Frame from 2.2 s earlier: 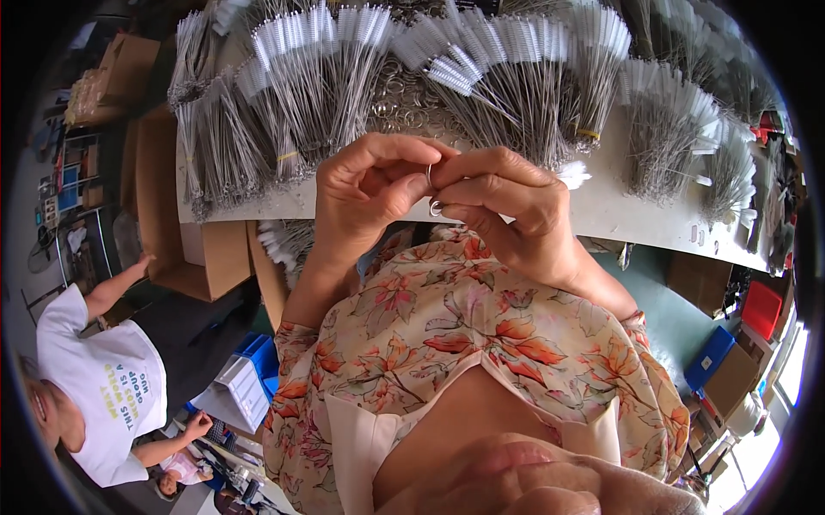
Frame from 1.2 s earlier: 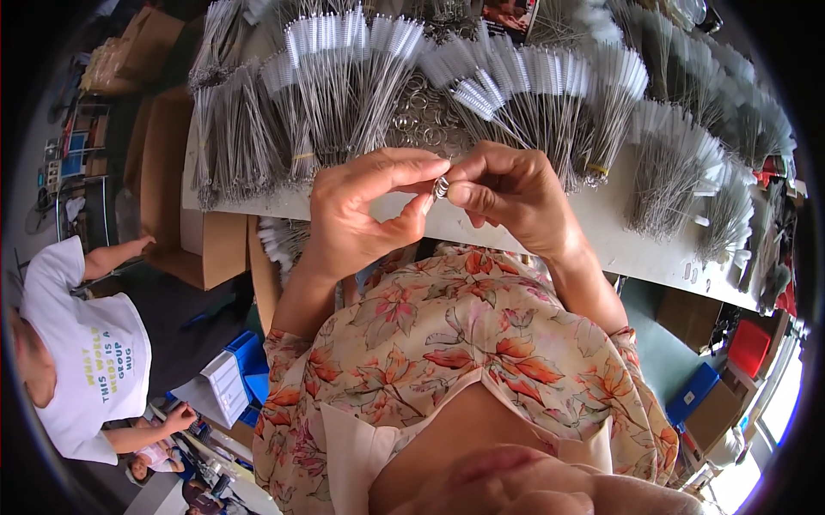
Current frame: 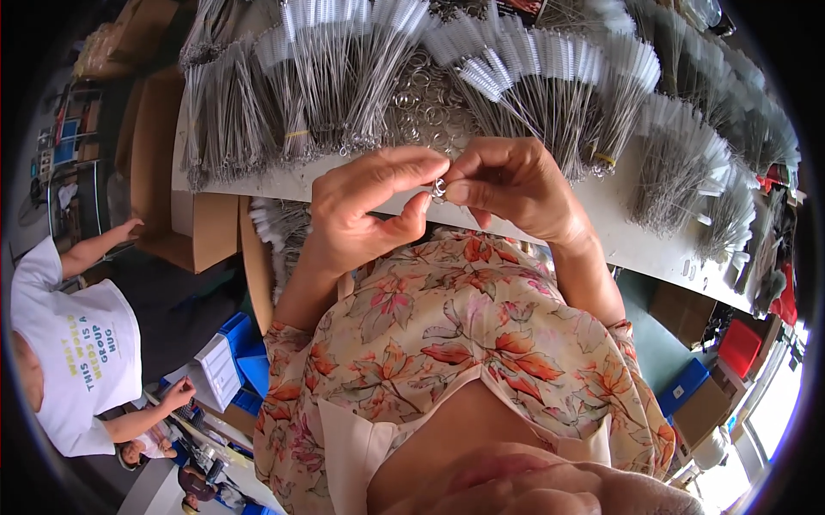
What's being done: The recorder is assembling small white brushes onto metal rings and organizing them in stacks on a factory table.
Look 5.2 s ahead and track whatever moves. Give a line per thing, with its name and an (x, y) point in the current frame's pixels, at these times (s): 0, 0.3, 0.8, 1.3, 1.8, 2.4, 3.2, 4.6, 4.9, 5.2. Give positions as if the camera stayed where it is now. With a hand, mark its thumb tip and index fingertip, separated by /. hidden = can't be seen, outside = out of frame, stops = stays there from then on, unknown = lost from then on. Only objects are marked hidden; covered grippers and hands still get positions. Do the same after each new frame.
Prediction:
set of white brushes on a metal ring: (440, 191) (432, 191) (437, 191) (435, 185) (485, 204) (476, 188) hidden hidden hidden (466, 191)
left hand: (425, 186)/(438, 161) (416, 187)/(416, 153) (420, 183)/(436, 159) (420, 187)/(434, 159) (416, 183)/(422, 152) (309, 183)/(253, 190) (293, 177)/(281, 186) (272, 141)/(262, 143) (280, 146)/(271, 144) (278, 161)/(264, 152)
right hand: (452, 188)/(451, 187) (449, 192)/(445, 188) (449, 193)/(447, 181) (446, 186)/(440, 178) (445, 196)/(439, 184) (417, 185)/(412, 185) (409, 192)/(402, 190) (405, 189)/(399, 195) (418, 197)/(409, 202) (409, 199)/(401, 201)

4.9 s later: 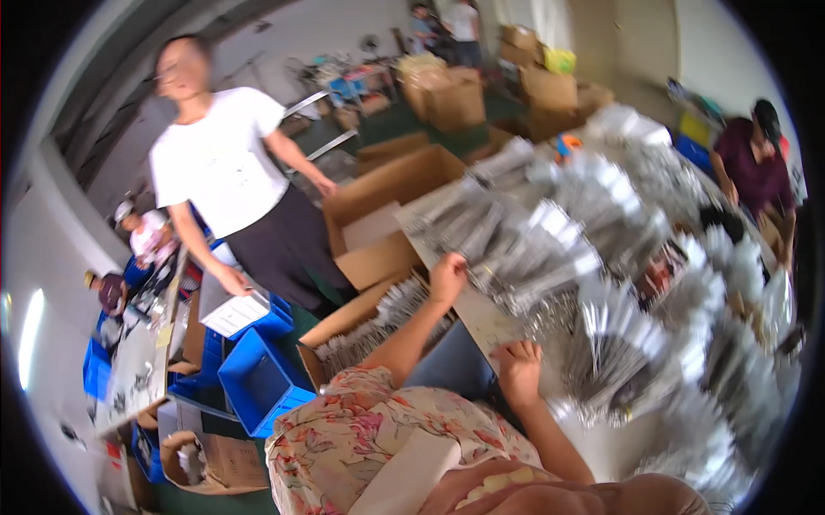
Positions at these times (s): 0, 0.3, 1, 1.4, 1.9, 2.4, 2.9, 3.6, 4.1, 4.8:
small bunch of white wire brushes: hidden hidden hidden hidden hidden (531, 194) (463, 201) (452, 217) (503, 236) (631, 347)
left hand: (461, 266)/(460, 260) (453, 271)/(451, 259) (472, 226)/(465, 225) (466, 215)/(468, 216) (549, 256)/(540, 253) (525, 202)/(530, 197) (461, 208)/(478, 210) (452, 224)/(465, 229) (494, 252)/(506, 265) (614, 369)/(630, 351)
right hand: (503, 358)/(496, 355) (497, 355)/(492, 351) (611, 359)/(614, 352) (628, 349)/(634, 354) (637, 344)/(638, 347) (715, 343)/(710, 343) (674, 487)/(657, 500) (721, 493)/(722, 492) unknown

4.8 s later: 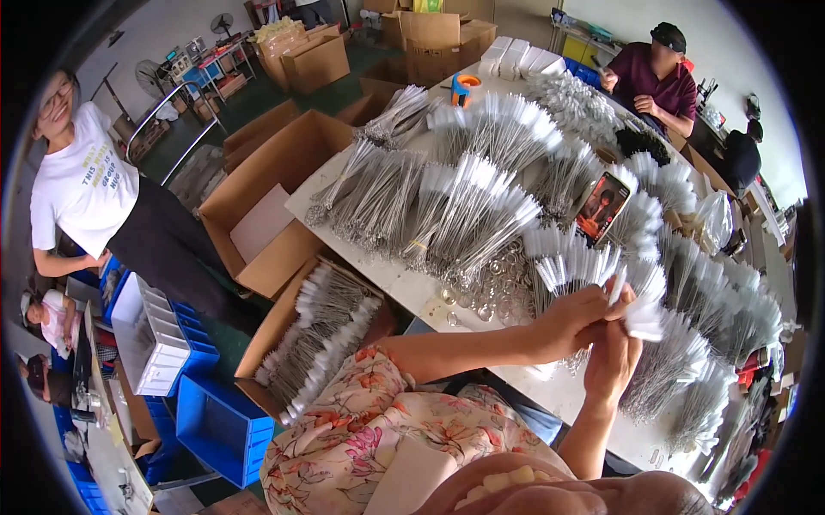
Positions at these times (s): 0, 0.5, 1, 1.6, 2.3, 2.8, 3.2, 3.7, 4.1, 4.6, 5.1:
set of white brushes on a metal ring: (503, 350) (503, 350) (503, 350) (503, 350) (512, 347) (519, 343) (506, 343) (472, 322) (471, 335) (499, 257) (504, 251)
small bunch of white wire brushes: (621, 306) (604, 327) (542, 374) (609, 425) (515, 347) (523, 345) (510, 346) (484, 327) (484, 337) (525, 253) (528, 241)
left hand: (604, 327)/(622, 311) (588, 347)/(602, 325) (534, 390)/(550, 365) (448, 305)/(445, 300) (478, 294)/(477, 286) (486, 309)/(505, 307) (482, 311)/(502, 302) (469, 309)/(488, 287) (475, 287)/(497, 268) (521, 212)/(524, 222) (522, 211)/(522, 213)
right hand: (620, 321)/(615, 293) (640, 324)/(631, 316) (544, 382)/(537, 387) (598, 419)/(598, 416) (486, 333)/(486, 328) (497, 340)/(492, 335) (491, 341)/(487, 339) (496, 313)/(484, 309) (494, 310)/(491, 302) (541, 257)/(530, 252) (546, 227)/(538, 225)

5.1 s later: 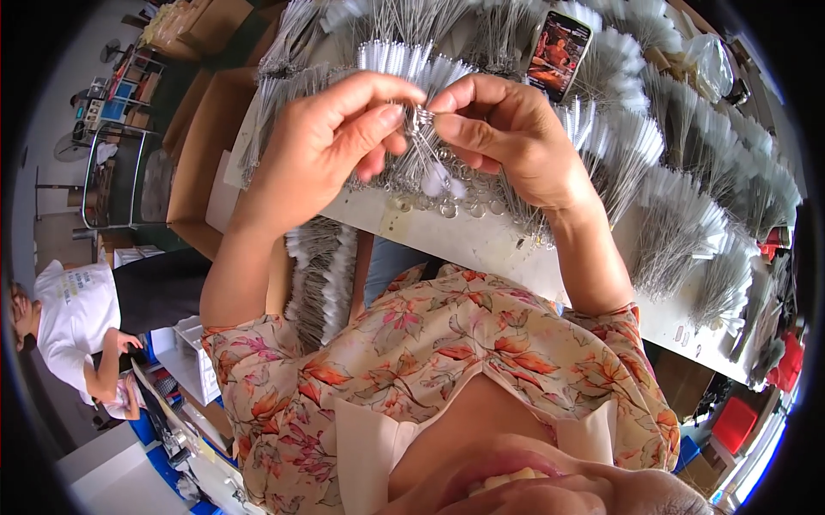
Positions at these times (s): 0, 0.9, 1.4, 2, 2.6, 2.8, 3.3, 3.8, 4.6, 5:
set of white brushes on a metal ring: (427, 152) (290, 280) hidden hidden hidden hidden hidden hidden hidden hidden
small bunch of white wire brushes: (427, 152) (282, 283) hidden hidden hidden hidden hidden hidden hidden hidden
bunch of assorted white wire brushes: hidden hidden hidden hidden hidden outside outside outside (287, 18) (246, 113)
left hand: (403, 117)/(411, 114) (294, 232)/(298, 242) (331, 252)/(329, 245) (304, 20)/(306, 23) (354, 23)/(353, 30) (321, 2)/(323, 5) (483, 23)/(466, 25) outside (286, 40)/(299, 26) (245, 137)/(267, 125)
right hand: (442, 128)/(434, 125) (458, 190)/(453, 187) (531, 181)/(525, 177) (664, 119)/(657, 111) (614, 98)/(613, 96) (621, 91)/(613, 90) (600, 47)/(610, 42) (711, 60)/(708, 56) (683, 86)/(681, 86) (658, 97)/(666, 102)

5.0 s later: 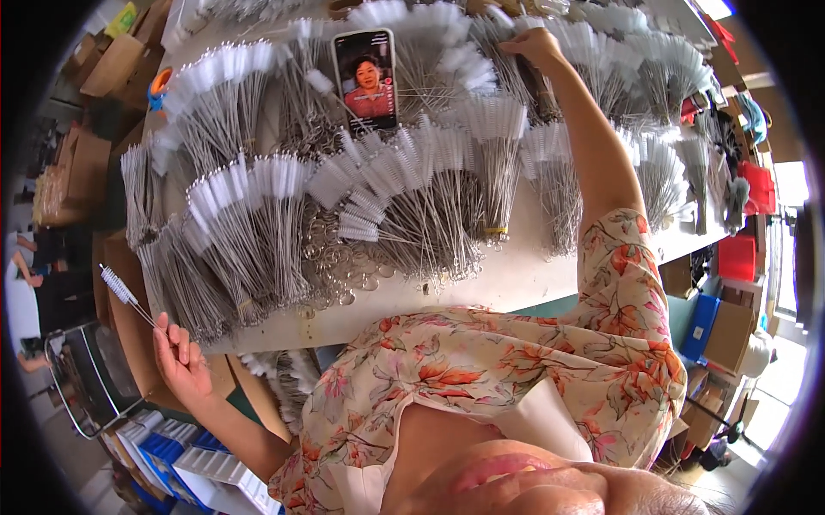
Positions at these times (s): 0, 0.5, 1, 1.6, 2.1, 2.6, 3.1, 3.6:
bunch of assorted white wire brushes: (142, 313) (178, 304) (200, 274) (353, 307) (351, 356) (415, 367) (502, 309) (397, 316)
left hand: (155, 333)/(163, 312) (192, 326)/(207, 319) (257, 280)/(254, 262) (349, 281)/(333, 269) (354, 369)/(332, 327) (404, 376)/(394, 365) (373, 283)/(369, 277) (348, 288)/(342, 283)
right hand: (501, 46)/(512, 43) (355, 88)/(369, 81) (265, 151)/(243, 187) (352, 204)/(332, 214) (354, 357)/(357, 357) (408, 366)/(412, 372) (448, 304)/(446, 302) (373, 308)/(372, 307)

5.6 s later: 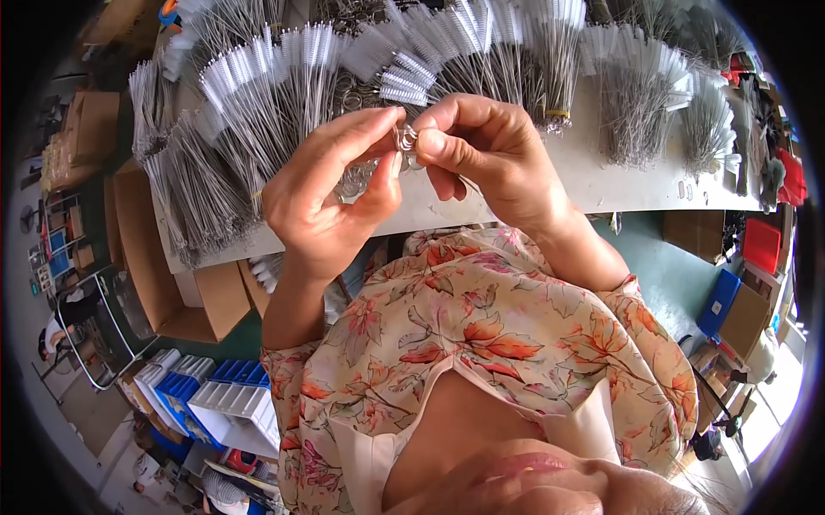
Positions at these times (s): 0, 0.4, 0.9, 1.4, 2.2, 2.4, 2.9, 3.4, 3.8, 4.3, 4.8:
bunch of assorted white wire brushes: (432, 157) (410, 167) (406, 174) (403, 169) (463, 197) (456, 205) stops
metal split ring: (400, 136) (398, 164) (391, 163) (391, 166) (379, 210) (373, 216) stops
few thin white wire brushes: hidden hidden hidden hidden hidden hidden (198, 113) (165, 208) (155, 208) (128, 163) (129, 152)
few thin white wire brushes: hidden hidden hidden hidden hidden hidden hidden (690, 106) (661, 97) (658, 83) (745, 147)
left hand: (389, 148)/(385, 107) (391, 172)/(394, 135) (379, 166)/(390, 133) (381, 170)/(384, 137) (303, 100)/(291, 107) (294, 100)/(286, 109) (209, 119)/(215, 109) (173, 203)/(175, 208) (164, 209)/(165, 212) (142, 179)/(138, 167) (141, 171)/(143, 154)
right hand: (428, 134)/(417, 147) (424, 168)/(421, 173) (418, 176)/(418, 172) (412, 175)/(409, 169) (409, 198)/(401, 192) (492, 61)/(497, 62) (520, 49)/(526, 56) (683, 104)/(679, 97) (649, 95)/(651, 93) (641, 86)/(648, 87) (759, 137)/(747, 130)

